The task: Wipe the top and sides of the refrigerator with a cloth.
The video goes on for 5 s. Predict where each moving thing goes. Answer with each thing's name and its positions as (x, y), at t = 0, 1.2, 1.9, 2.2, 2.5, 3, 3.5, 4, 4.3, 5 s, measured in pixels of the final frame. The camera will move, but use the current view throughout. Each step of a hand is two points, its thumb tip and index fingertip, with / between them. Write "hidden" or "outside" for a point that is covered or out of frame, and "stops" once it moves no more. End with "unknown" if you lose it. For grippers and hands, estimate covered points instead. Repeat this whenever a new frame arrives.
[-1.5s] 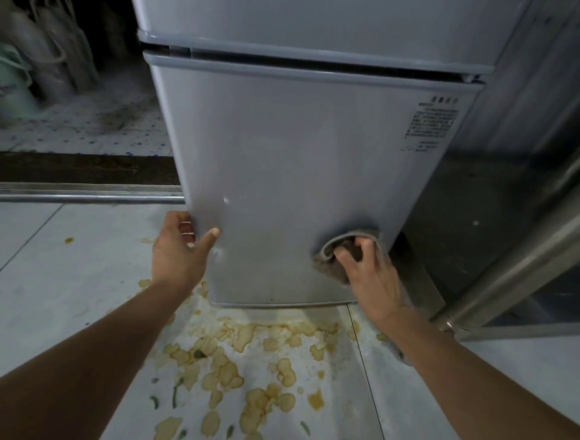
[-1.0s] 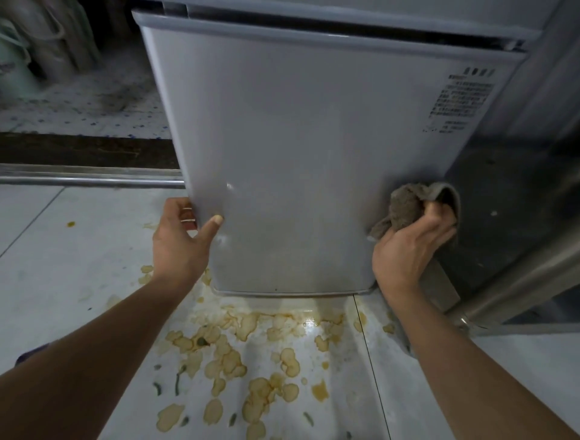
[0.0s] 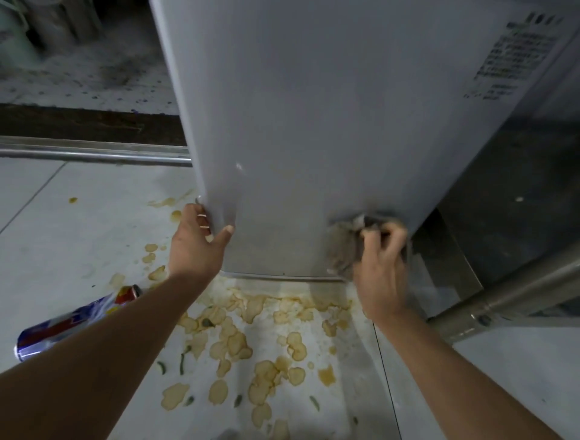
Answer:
gray-brown cleaning cloth: (361, 243) (252, 215) (228, 220) (246, 266) (262, 275) (281, 275) (281, 277) (362, 281) (394, 284) (374, 277)
left hand: (232, 222)/(210, 211) (197, 238)/(210, 224) (170, 253)/(188, 237) (173, 259)/(187, 245) (191, 260)/(204, 244) (224, 241)/(217, 233) (224, 237)/(215, 235) (222, 239)/(216, 236) (224, 243)/(216, 234) (347, 234)/(364, 226)
right hand: (366, 245)/(369, 236) (261, 216)/(235, 202) (226, 231)/(215, 221) (236, 290)/(225, 276) (260, 292)/(250, 281) (275, 295)/(263, 282) (289, 299)/(279, 289) (365, 296)/(349, 277) (385, 300)/(378, 273) (376, 287)/(390, 264)

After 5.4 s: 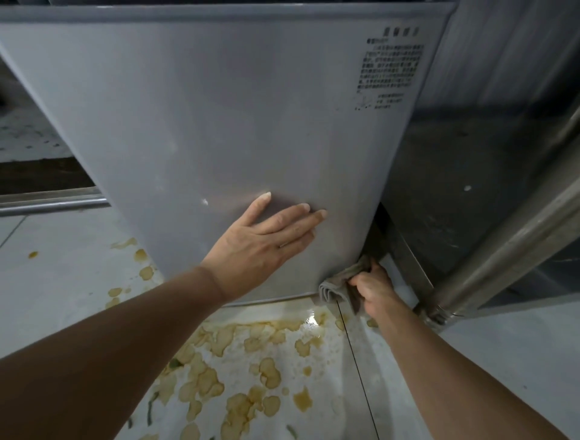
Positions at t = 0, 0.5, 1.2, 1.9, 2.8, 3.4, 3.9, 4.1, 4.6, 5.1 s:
gray-brown cleaning cloth: (345, 281) (363, 226) (387, 145) (411, 108) (367, 131) (370, 127) (369, 254) (381, 226) (378, 166) outside
left hand: (276, 243)/(306, 227) (282, 247)/(317, 224) (286, 60)/(323, 36) (177, 146)/(236, 86) (197, 162)/(249, 97) (174, 172)/(226, 112) (190, 201)/(235, 149) (192, 191)/(247, 136) (280, 20)/outside outside
right hand: (352, 281)/(357, 256) (366, 226)/(371, 194) (397, 124)/(393, 104) (416, 112)/(450, 79) (342, 158)/(356, 116) (344, 160)/(357, 109) (360, 255)/(350, 233) (372, 237)/(378, 210) (400, 130)/(407, 109) outside

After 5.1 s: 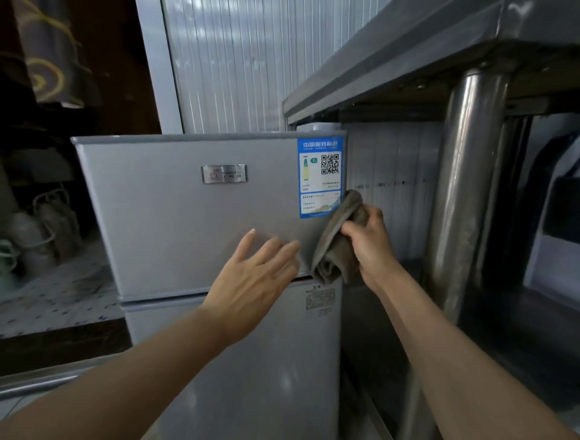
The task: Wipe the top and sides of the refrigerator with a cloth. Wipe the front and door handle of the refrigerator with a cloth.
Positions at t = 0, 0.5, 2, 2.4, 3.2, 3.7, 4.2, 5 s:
gray-brown cleaning cloth: (338, 240) (339, 236) (217, 50) outside hidden outside outside outside
left hand: (265, 286)/(287, 266) (242, 227)/(279, 184) (117, 56)/(133, 19) outside unknown
right hand: (338, 223)/(351, 205) (341, 224)/(334, 205) (214, 40)/(218, 25) outside unknown

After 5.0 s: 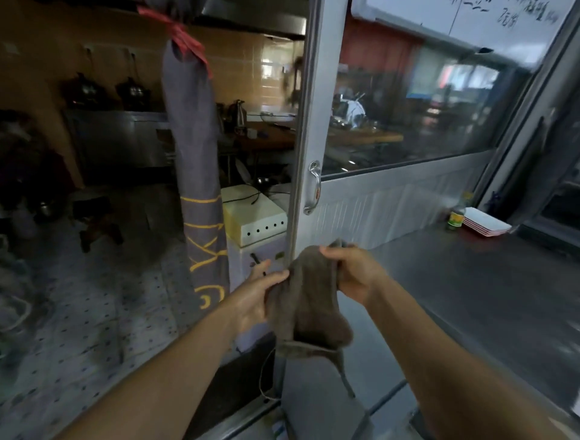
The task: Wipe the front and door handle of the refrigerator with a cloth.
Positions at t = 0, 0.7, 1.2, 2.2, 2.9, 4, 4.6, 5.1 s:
gray-brown cleaning cloth: (310, 304) (304, 298) (338, 346) (307, 307) (286, 350) (299, 317) (298, 319) (337, 372)
left hand: (287, 273)/(279, 263) (297, 269)/(290, 262) (334, 314)/(339, 288) (304, 280)/(307, 284) (291, 332)/(294, 319) (287, 316)/(290, 304) (287, 319)/(290, 310) (302, 339)/(313, 331)
right hand: (315, 254)/(316, 243) (330, 299)/(330, 290) (365, 322)/(393, 318) (328, 343)/(319, 329) (292, 352)/(300, 332) (296, 316)/(302, 313) (292, 322)/(302, 316) (339, 372)/(346, 369)

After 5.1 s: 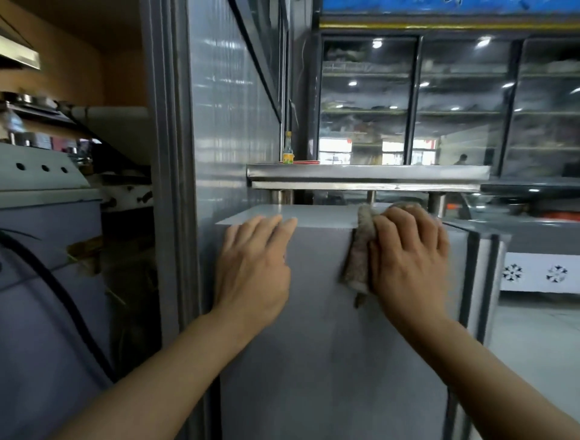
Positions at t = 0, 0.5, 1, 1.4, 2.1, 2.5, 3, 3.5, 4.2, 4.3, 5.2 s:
gray-brown cleaning cloth: (372, 249) (423, 252) (457, 294) (450, 267) (392, 321) (360, 251) (299, 286) (261, 291) (261, 376) (305, 308) (399, 418)
left hand: (271, 260)/(285, 223) (277, 252)/(285, 223) (361, 263)/(364, 223) (357, 266)/(364, 225) (280, 324)/(302, 265) (241, 347)/(249, 282) (219, 367)/(225, 301) (203, 366)/(198, 312) (199, 417)/(207, 360) (214, 412)/(222, 353) (298, 429)/(312, 355)
right hand: (378, 240)/(383, 224) (436, 249)/(431, 224) (457, 322)/(458, 275) (436, 269)/(459, 228) (369, 345)/(371, 304) (332, 265)/(338, 220) (285, 308)/(276, 267) (252, 316)/(235, 273) (265, 392)/(240, 367) (296, 324)/(279, 291) outside/(384, 398)

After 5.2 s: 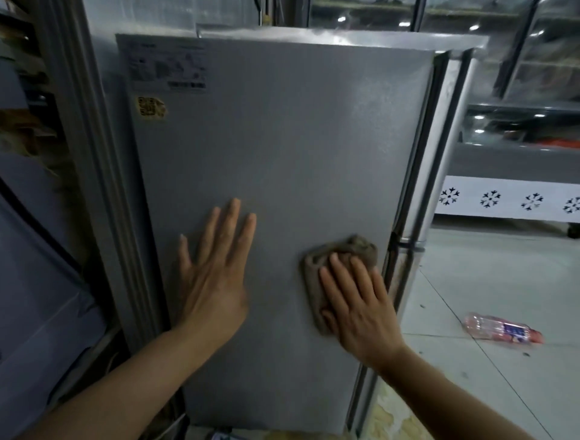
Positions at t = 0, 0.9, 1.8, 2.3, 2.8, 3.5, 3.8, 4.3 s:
gray-brown cleaning cloth: (337, 277) (369, 259) (328, 264) (402, 208) (375, 245) (284, 217) (256, 271) (224, 282)
left hand: (235, 284)/(247, 210) (266, 297)/(290, 222) (236, 256)/(253, 187) (281, 291)/(308, 231) (248, 317)/(273, 247) (194, 314)/(205, 248) (165, 321)/(160, 261) (162, 337)/(157, 281)
right hand: (324, 298)/(324, 259) (364, 270)/(362, 233) (330, 298)/(309, 275) (378, 231)/(385, 184) (356, 257)/(350, 215) (255, 239)/(246, 200) (242, 293)/(221, 267) (209, 304)/(183, 280)

